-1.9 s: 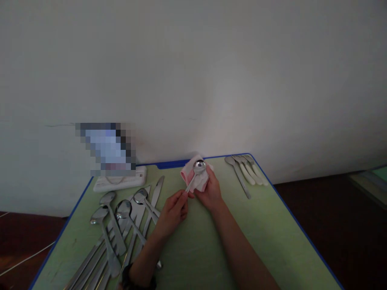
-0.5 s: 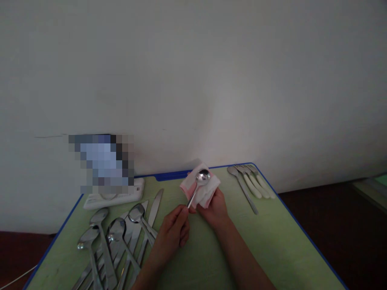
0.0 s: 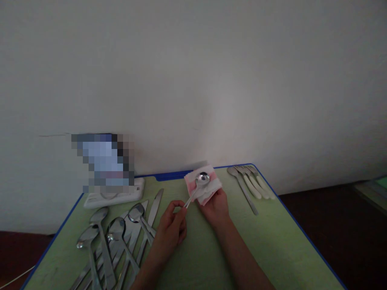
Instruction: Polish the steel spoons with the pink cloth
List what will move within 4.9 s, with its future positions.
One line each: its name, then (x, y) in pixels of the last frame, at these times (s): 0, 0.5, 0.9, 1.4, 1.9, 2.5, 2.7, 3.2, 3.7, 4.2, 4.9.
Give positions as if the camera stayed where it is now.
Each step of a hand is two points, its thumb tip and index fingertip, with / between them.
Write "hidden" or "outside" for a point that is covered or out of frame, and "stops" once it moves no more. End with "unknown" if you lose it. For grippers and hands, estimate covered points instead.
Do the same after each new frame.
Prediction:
round steel spoon: (194, 192) (194, 195) (196, 194) (192, 192) (197, 202) (195, 203) (197, 202) (199, 203) (199, 202) (199, 201) (195, 200)
left hand: (187, 205)/(186, 208) (188, 207)/(188, 208) (187, 206)/(186, 205) (187, 205)/(191, 212) (194, 214)/(200, 219) (194, 212)/(199, 215) (195, 211)/(200, 215) (197, 214)/(201, 226) (197, 212)/(194, 230) (195, 210)/(188, 231) (192, 209)/(191, 205)
right hand: (209, 177)/(207, 171) (208, 175)/(205, 170) (210, 176)/(207, 172) (203, 178)/(196, 177) (204, 178)/(203, 179) (202, 178)/(196, 179) (204, 177)/(197, 179) (209, 176)/(206, 173) (206, 176)/(203, 175) (207, 176)/(205, 174) (201, 181)/(200, 175)

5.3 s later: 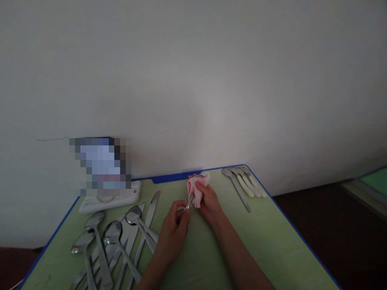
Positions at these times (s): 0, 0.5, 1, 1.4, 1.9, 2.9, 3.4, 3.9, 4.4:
round steel spoon: (191, 200) (195, 200) (192, 198) (191, 195) (190, 199) (200, 202) (193, 198) (192, 198) (191, 194)
pink and white cloth: (197, 188) (202, 186) (199, 189) (201, 186) (198, 190) (208, 185) (199, 185) (196, 189) (193, 192)
left hand: (189, 208)/(188, 206) (191, 209)/(192, 209) (187, 205)/(186, 204) (181, 201)/(183, 201) (186, 204)/(187, 204) (196, 210)/(197, 220) (189, 205)/(188, 227) (190, 207)/(192, 226) (190, 207)/(191, 223)
right hand: (195, 182)/(196, 177) (204, 175)/(200, 175) (199, 184)/(201, 175) (207, 177)/(205, 175) (199, 186)/(198, 175) (214, 174)/(208, 175) (200, 177)/(196, 175) (197, 178)/(193, 179) (193, 186)/(187, 185)

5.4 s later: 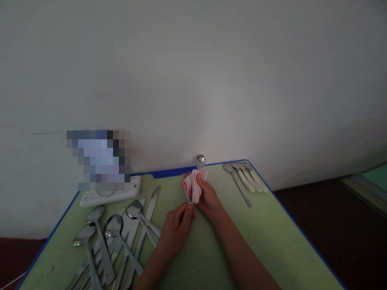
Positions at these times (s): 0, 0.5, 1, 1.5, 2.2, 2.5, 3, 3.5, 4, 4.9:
round steel spoon: (193, 191) (192, 191) (192, 192) (191, 192) (191, 192) (191, 192) (191, 192) (195, 199) stops
left hand: (192, 204)/(193, 219) (193, 206)/(195, 219) (194, 207)/(195, 220) (194, 207)/(195, 220) (194, 208)/(195, 221) (194, 207)/(196, 221) (194, 208)/(195, 221) (196, 213)/(197, 226) (196, 207)/(195, 223) (196, 210)/(193, 227)

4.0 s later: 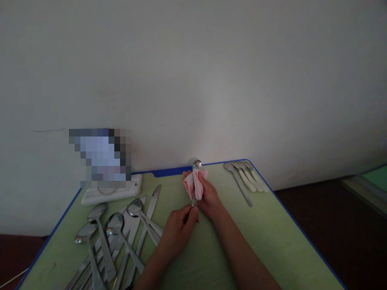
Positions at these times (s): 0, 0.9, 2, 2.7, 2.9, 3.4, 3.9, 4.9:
round steel spoon: (194, 197) (194, 199) (197, 207) (195, 230) (195, 228) (191, 219) (195, 218) (193, 222)
pink and white cloth: (195, 184) (196, 184) (201, 187) (207, 208) (204, 208) (202, 208) (206, 198) (199, 209)
left hand: (197, 207)/(196, 222) (197, 209)/(194, 226) (199, 220)/(191, 234) (198, 244)/(196, 252) (197, 246)/(200, 242) (190, 234)/(196, 231) (193, 235)/(198, 226) (195, 238)/(198, 231)
right hand: (198, 171)/(191, 172) (198, 171)/(193, 171) (200, 177)/(198, 176) (208, 200)/(202, 194) (203, 199)/(200, 194) (199, 202)/(199, 196) (215, 186)/(204, 183) (200, 203)/(199, 196)

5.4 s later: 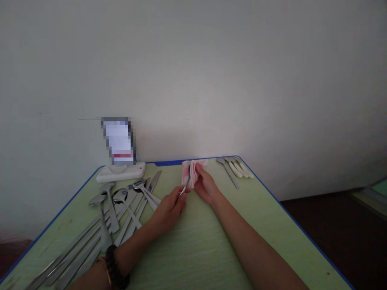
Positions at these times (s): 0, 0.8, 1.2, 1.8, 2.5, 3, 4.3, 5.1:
left hand: (186, 194)/(190, 191) (186, 191)/(189, 194) (186, 192)/(190, 197) (186, 192)/(190, 195) (186, 192)/(191, 196) (187, 194)/(191, 200) (187, 195)/(193, 199) (187, 197)/(189, 203)

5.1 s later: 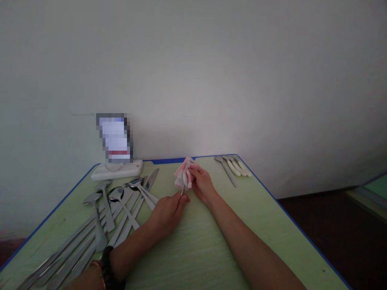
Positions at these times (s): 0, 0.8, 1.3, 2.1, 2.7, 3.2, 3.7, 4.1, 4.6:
pink and white cloth: (186, 173) (190, 169) (190, 171) (189, 172) (190, 173) (193, 171) (193, 170) (186, 173) (195, 171)
left hand: (184, 195)/(187, 201) (183, 191)/(184, 183) (184, 194)/(187, 187) (185, 194)/(187, 188) (186, 195)/(189, 191) (184, 196)/(187, 186) (185, 198)/(191, 192) (184, 198)/(189, 202) (185, 210)/(190, 215)
right hand: (188, 168)/(188, 168) (194, 162)/(192, 166) (191, 164)/(192, 170) (194, 165)/(191, 163) (194, 165)/(192, 163) (195, 163)/(192, 162) (199, 159)/(194, 160) (188, 164)/(182, 169) (195, 160)/(193, 162)

